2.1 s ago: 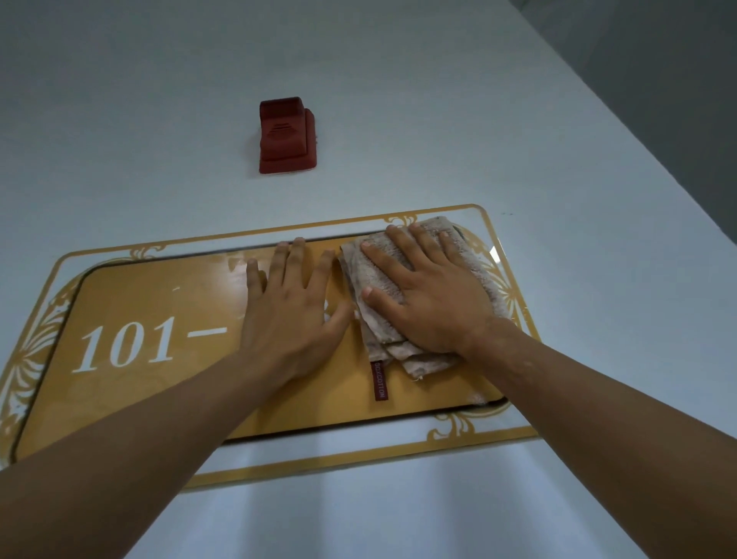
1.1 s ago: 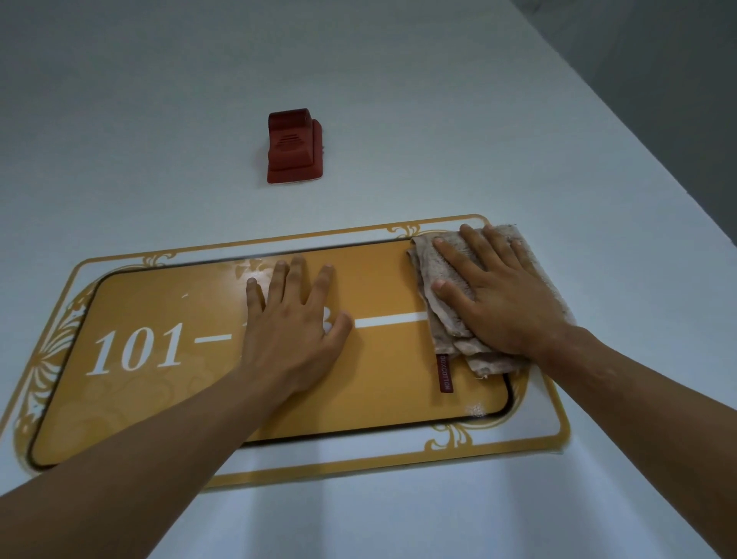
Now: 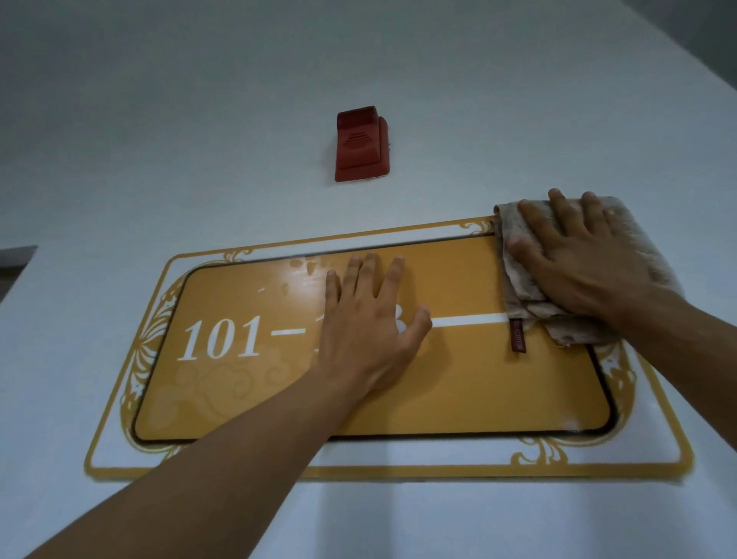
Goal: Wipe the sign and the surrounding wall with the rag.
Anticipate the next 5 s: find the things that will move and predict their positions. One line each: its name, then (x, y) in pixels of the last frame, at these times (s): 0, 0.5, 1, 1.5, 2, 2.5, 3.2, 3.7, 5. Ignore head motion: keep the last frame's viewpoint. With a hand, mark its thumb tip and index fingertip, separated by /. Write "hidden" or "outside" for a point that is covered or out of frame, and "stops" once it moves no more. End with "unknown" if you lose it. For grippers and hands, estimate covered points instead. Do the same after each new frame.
beige cleaning rag: (578, 267) (501, 270) (494, 271) (478, 271) (391, 275) (369, 277) (293, 281) (250, 285) (205, 291)
left hand: (422, 305)/(398, 256) (372, 316)/(353, 267) (284, 316)/(270, 270) (159, 306)/(142, 291) (111, 341)/(100, 316) (116, 341)/(109, 307) (115, 343)/(110, 306) (120, 343)/(123, 303) (110, 345)/(127, 306)
right hand: (516, 240)/(529, 198) (434, 246)/(452, 205) (425, 247)/(448, 205) (404, 245)/(434, 204) (317, 257)/(347, 214) (298, 255)/(330, 213) (221, 264)/(258, 223) (175, 275)/(214, 232) (137, 292)/(160, 248)

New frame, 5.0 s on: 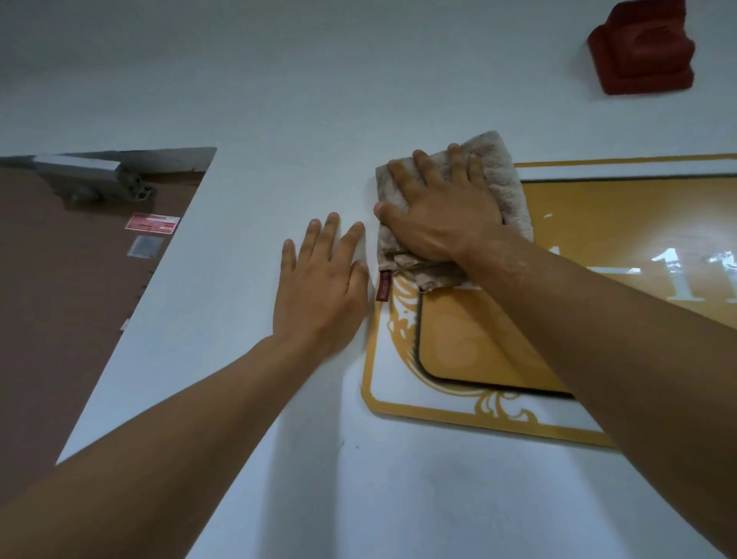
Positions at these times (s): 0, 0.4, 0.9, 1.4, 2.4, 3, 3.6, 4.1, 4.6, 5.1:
beige cleaning rag: (451, 212) (444, 224) (441, 267) (452, 324) (482, 346) (525, 355) (702, 374) outside outside outside
left hand: (355, 261)/(355, 220) (353, 261)/(351, 222) (344, 294)/(341, 248) (348, 297)/(340, 256) (368, 317)/(355, 276) (363, 318)/(343, 289) (435, 323)/(392, 287) (439, 383)/(359, 329) (462, 408)/(383, 351) outside
right hand: (380, 203)/(395, 154) (381, 218)/(385, 168) (371, 261)/(374, 205) (386, 315)/(385, 253) (421, 339)/(409, 276) (463, 345)/(443, 281) (629, 371)/(594, 294) (712, 382)/(666, 301) outside outside

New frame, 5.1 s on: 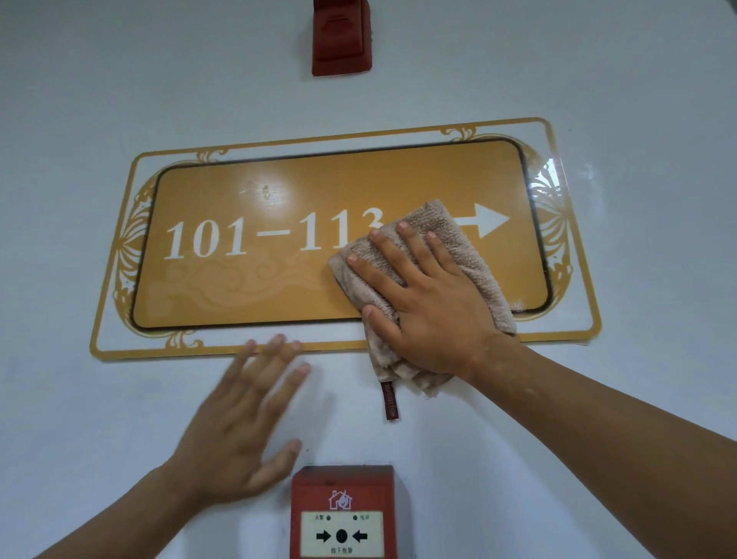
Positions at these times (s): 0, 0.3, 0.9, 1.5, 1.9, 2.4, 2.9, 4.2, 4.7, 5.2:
beige cleaning rag: (421, 295) (447, 292) (586, 290) (582, 260) (563, 204) (547, 147) (519, 142) (167, 172) (131, 198) (119, 254)
left hand: (300, 426)/(305, 359) (341, 408)/(354, 360) (494, 418)/(528, 383) (504, 408)/(532, 374) (493, 375)/(527, 344) (453, 289)/(475, 251) (393, 254)/(408, 220) (10, 291)/(25, 250) (6, 299)/(22, 255) (17, 313)/(15, 268)
right hand: (370, 303)/(360, 252) (396, 300)/(386, 249) (528, 286)/(527, 230) (543, 237)/(566, 191) (533, 178)/(546, 142) (513, 121)/(516, 105) (484, 110)/(491, 120) (109, 145)/(139, 146) (72, 171)/(101, 189) (48, 233)/(92, 253)

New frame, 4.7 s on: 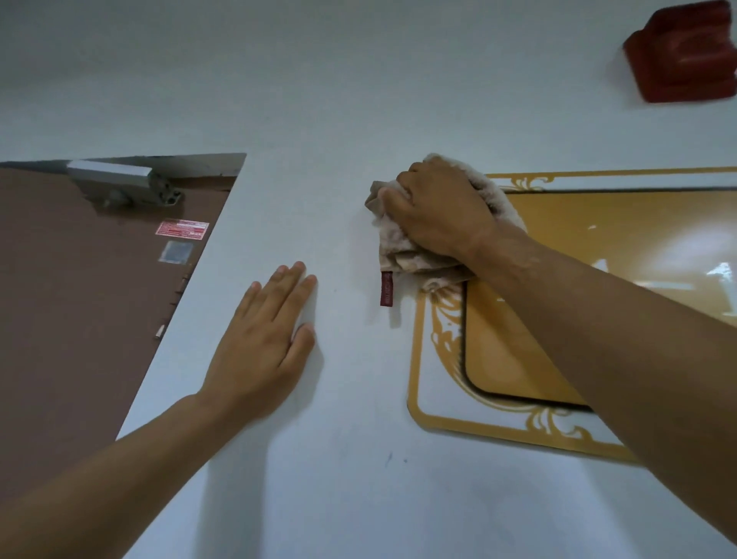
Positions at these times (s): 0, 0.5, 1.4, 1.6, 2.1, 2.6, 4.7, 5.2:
beige cleaning rag: (442, 221) (449, 287) (462, 427) (472, 438) (485, 438) (639, 463) hidden outside
left hand: (306, 323)/(312, 273) (317, 342)/(307, 287) (322, 373)/(303, 323) (329, 378)/(303, 323) (336, 391)/(306, 334) (389, 411)/(336, 360) unknown
right hand: (392, 185)/(410, 209) (389, 252)/(407, 280) (380, 452)/(403, 441) (371, 435)/(409, 441) (415, 448)/(428, 431) (561, 465)/(565, 448) unknown

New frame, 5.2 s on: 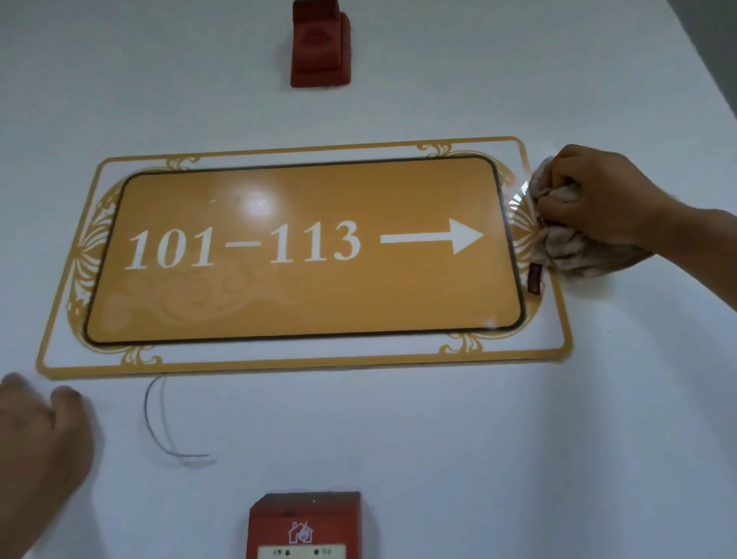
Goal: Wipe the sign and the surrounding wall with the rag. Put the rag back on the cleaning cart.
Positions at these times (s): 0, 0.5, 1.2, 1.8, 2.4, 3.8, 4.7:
beige cleaning rag: (576, 224) (525, 224) (437, 237) outside hidden hidden hidden
right hand: (543, 210)/(556, 205) (519, 169)/(511, 184) (425, 169)/(437, 181) outside unknown

